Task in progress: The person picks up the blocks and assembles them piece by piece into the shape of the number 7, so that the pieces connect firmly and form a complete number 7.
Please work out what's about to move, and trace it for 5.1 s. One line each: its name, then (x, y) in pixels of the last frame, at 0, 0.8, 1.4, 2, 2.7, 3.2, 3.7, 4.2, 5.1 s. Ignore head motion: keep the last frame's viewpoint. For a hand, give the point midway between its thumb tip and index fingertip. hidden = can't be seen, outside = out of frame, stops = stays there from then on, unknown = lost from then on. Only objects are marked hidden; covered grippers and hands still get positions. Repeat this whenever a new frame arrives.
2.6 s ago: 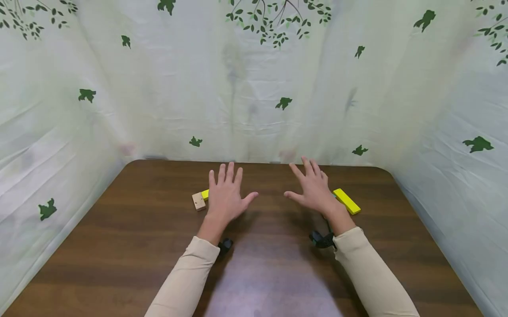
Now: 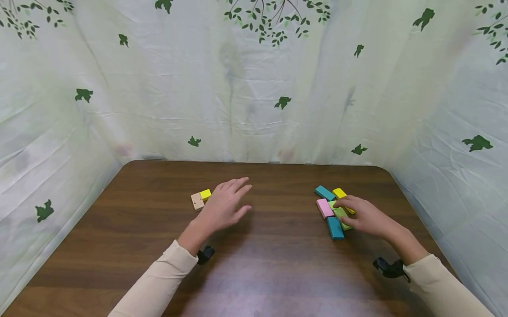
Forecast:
pink rectangular block: (325, 208) (325, 208) (325, 208) (327, 208) (320, 211) (318, 211) (314, 212) (315, 216) (314, 219)
left hand: (244, 196) (272, 203) (304, 207) (314, 213) (309, 215) (308, 215) (305, 213) (307, 215) (308, 220)
right hand: (328, 214) (327, 219) (329, 227) (330, 231) stops

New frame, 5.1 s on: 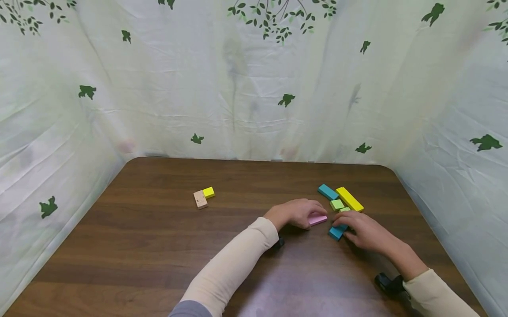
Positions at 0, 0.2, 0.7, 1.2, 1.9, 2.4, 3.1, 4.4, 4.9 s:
pink rectangular block: (317, 218) (316, 218) (308, 215) (294, 211) (269, 219) (256, 226) (251, 230) (256, 232) (256, 233)
left hand: (311, 219) (310, 219) (302, 216) (289, 212) (265, 219) (253, 227) (249, 231) stops

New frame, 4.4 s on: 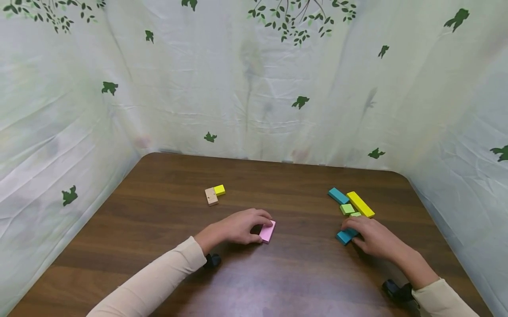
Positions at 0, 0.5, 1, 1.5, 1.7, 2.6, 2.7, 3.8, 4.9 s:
teal rectangular block: (348, 234) (347, 234) (346, 235) (346, 235) (346, 235) (336, 223) (331, 220) (300, 205) (289, 216)
left hand: (260, 231) (260, 231) (260, 232) (261, 233) (261, 233) (262, 233) (262, 233) (264, 237) (269, 240)
right hand: (338, 235) (337, 235) (336, 236) (336, 236) (336, 236) (326, 223) (322, 220) (290, 205) (279, 217)

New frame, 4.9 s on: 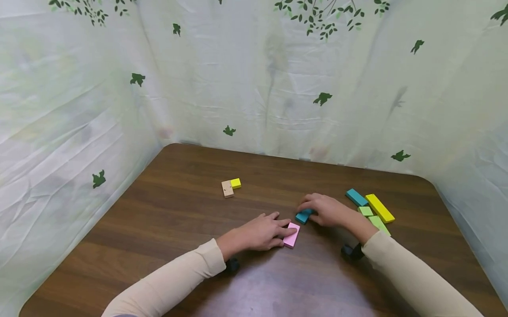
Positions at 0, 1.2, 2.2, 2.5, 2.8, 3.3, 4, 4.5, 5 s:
pink rectangular block: (291, 235) (291, 235) (298, 239) (299, 242) stops
left hand: (284, 237) (288, 240) (291, 232) (292, 235) (293, 235) (294, 238) stops

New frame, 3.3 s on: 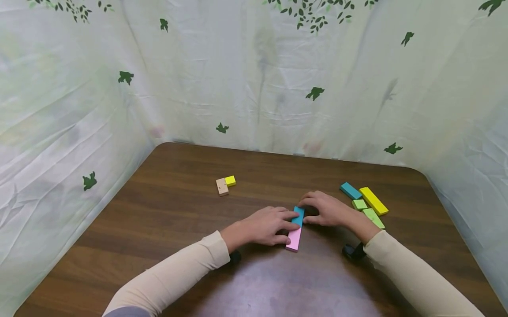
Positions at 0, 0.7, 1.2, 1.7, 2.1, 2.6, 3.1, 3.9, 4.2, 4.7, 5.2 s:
teal rectangular block: (351, 191) (351, 191) (351, 191) (351, 191) (351, 191) (349, 191) (345, 190) (347, 192) (346, 191) (340, 191) (322, 192)
right hand: (293, 214) (293, 214) (315, 202) (341, 188) (346, 187) (343, 189) (338, 187) (337, 192) (337, 192) (330, 190) (313, 191)

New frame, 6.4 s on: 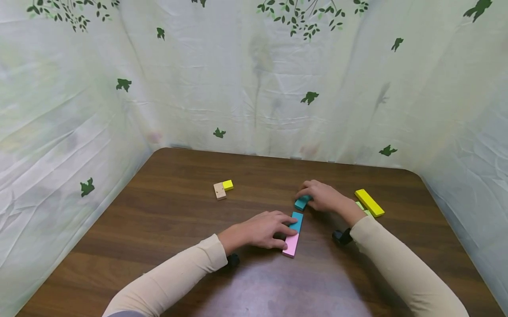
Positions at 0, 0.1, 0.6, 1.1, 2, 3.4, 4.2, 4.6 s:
left hand: (286, 239) (285, 239) (286, 239) (287, 240) (290, 228) unknown
right hand: (293, 201) (293, 202) (292, 205) (291, 205) (305, 202) (299, 207) (304, 205) (338, 211)

